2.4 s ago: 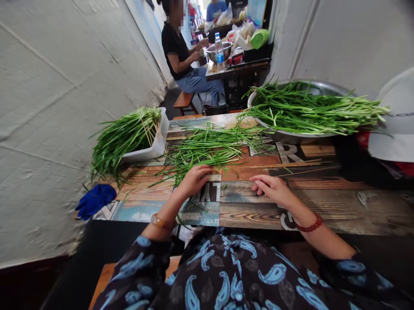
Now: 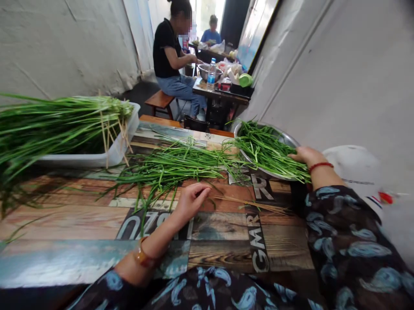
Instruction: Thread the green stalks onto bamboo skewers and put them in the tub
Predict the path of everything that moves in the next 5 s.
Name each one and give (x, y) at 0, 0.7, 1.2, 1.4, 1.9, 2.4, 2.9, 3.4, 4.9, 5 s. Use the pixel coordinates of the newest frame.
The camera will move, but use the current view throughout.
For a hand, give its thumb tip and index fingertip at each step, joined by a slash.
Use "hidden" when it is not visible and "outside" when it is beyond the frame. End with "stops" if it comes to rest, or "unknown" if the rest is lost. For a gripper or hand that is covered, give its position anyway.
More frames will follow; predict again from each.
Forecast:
bunch of green stalks: hidden hidden (266, 144) (266, 145) (248, 161) (215, 174) (153, 154) (170, 179) (195, 179) (197, 174)
left hand: (209, 189)/(211, 192) (206, 188)/(207, 188) (216, 177)/(215, 175) (250, 172)/(245, 167) (251, 176)/(245, 175) (223, 194)/(213, 193) (184, 176)/(181, 171) (190, 184)/(190, 182) (188, 201)/(198, 169) (187, 192)/(198, 160)
right hand: (287, 155)/(294, 154) (293, 147)/(295, 144) (279, 160)/(274, 150) (282, 166)/(277, 151) (240, 206)/(235, 188) (238, 185)/(233, 174) (196, 160)/(188, 150) (216, 170)/(216, 159) (232, 181)/(226, 178) (230, 182)/(224, 179)

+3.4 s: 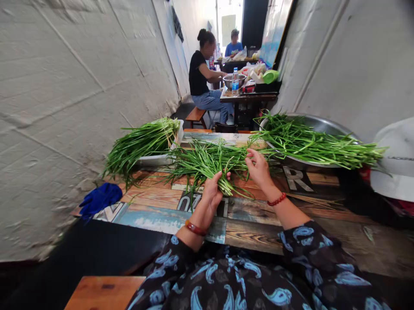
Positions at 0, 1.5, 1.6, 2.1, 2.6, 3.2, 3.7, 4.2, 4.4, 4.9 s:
bunch of green stalks: (208, 168) (228, 168) (229, 166) (228, 155) (227, 154) hidden hidden hidden hidden hidden
single green stalk: hidden hidden hidden hidden (245, 169) (237, 179) (226, 191) (145, 166) (141, 166) (183, 145)
left hand: (223, 171)/(224, 170) (224, 187)/(230, 160) (223, 180)/(229, 154) (226, 164)/(222, 147) (221, 161)/(223, 152) (209, 183)/(210, 185) (223, 194)/(227, 188) (143, 177)/(150, 174) (143, 180)/(148, 174) (180, 159)/(180, 154)
right hand: (245, 159)/(244, 150) (261, 168)/(255, 166) (259, 169)/(253, 168) (261, 167)/(254, 166) (258, 169)/(254, 167) (252, 177)/(250, 169) (234, 188)/(229, 181) (212, 257)/(199, 244) (221, 194)/(214, 185) (251, 194)/(245, 187)

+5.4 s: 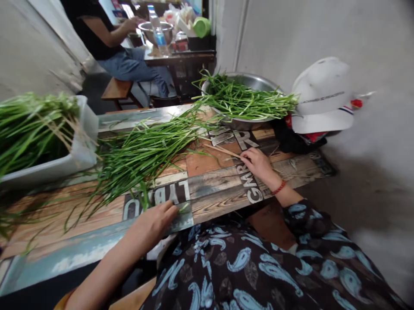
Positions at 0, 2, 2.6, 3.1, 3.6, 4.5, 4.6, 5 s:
bundle of bamboo skewers: (236, 156) (238, 142) (235, 145) (237, 144) (245, 134) (236, 145) (234, 149) (237, 153)
single green stalk: (181, 207) (174, 166) hidden hidden hidden hidden hidden (215, 145)
left hand: (171, 215)/(173, 223) (172, 176)/(177, 177) (225, 146)/(221, 146) (227, 143)/(229, 146) (187, 143)/(190, 148) (181, 128)/(194, 128) (176, 126)/(191, 127) (217, 146)/(215, 145)
right hand: (242, 157)/(240, 157) (235, 147)/(233, 145) (235, 144)/(234, 145) (238, 143)/(237, 147) (252, 136)/(249, 139) (241, 146)/(237, 147) (238, 149)/(234, 150) (235, 153)/(230, 153)

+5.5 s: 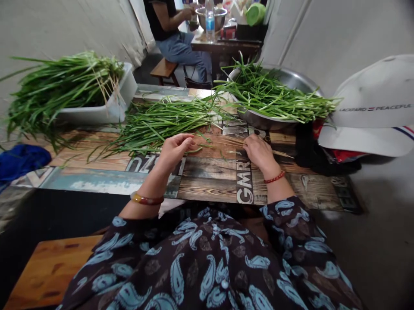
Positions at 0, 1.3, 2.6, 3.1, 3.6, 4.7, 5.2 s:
bundle of bamboo skewers: (249, 144) (237, 138) (236, 143) stops
single green stalk: (196, 138) (170, 146) (187, 131) (181, 128) (190, 135) stops
single bamboo skewer: hidden hidden (217, 137) (197, 134) (196, 140) stops
left hand: (194, 139)/(195, 138) (166, 144)/(171, 143) (187, 135)/(188, 136) (182, 131)/(183, 136) (188, 135)/(193, 140) stops
right hand: (245, 146)/(245, 147) (238, 143)/(235, 141) (221, 139)/(221, 141) (201, 136)/(196, 131) (197, 144)/(190, 138) stops

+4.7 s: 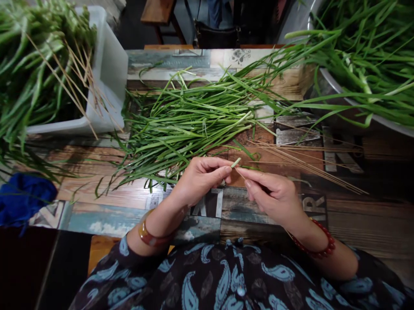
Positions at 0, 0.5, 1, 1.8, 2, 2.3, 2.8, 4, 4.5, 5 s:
single green stalk: (235, 163) (236, 163) (236, 163) (237, 163) (237, 163) (237, 165) (235, 167) (235, 160) (234, 165) (241, 170)
left hand: (235, 169)/(240, 169) (236, 169)/(240, 171) (235, 169)/(239, 172) (234, 171)/(241, 167) (234, 170)/(240, 169) (233, 170)/(239, 173) (235, 169)/(234, 174) (234, 166)/(235, 170) (235, 167)/(233, 167) (242, 175)/(242, 174)
right hand: (247, 182)/(233, 171) (247, 182)/(233, 172) (246, 182)/(233, 172) (246, 180)/(233, 171) (247, 179)/(235, 173) (245, 182)/(240, 158) (246, 182)/(238, 162) (243, 179)/(241, 171) (241, 182)/(237, 182) (241, 177)/(240, 184)

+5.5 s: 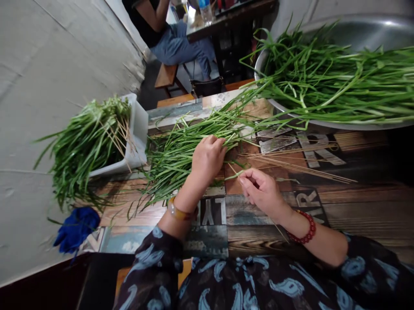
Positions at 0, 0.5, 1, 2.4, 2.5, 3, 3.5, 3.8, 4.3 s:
single bamboo skewer: (249, 191) (238, 184) (235, 180) (234, 178) (234, 178) (233, 178) (241, 186) stops
single green stalk: (225, 145) (229, 162) (227, 167) (227, 168) (227, 168) (228, 168) (237, 175) stops
left hand: (224, 147)/(225, 144) (226, 170)/(227, 170) (226, 172)/(230, 172) (223, 172)/(221, 178) (223, 172)/(221, 178) (226, 172)/(222, 179) (233, 179)/(231, 181) (231, 177)/(237, 177) (233, 178)/(235, 180)
right hand: (238, 178)/(238, 184) (237, 183)/(236, 188) (238, 186)/(234, 188) (238, 184)/(234, 188) (238, 184)/(234, 187) (237, 185)/(235, 190) (238, 181)/(237, 188) (238, 180)/(236, 186) (236, 183)/(235, 188)

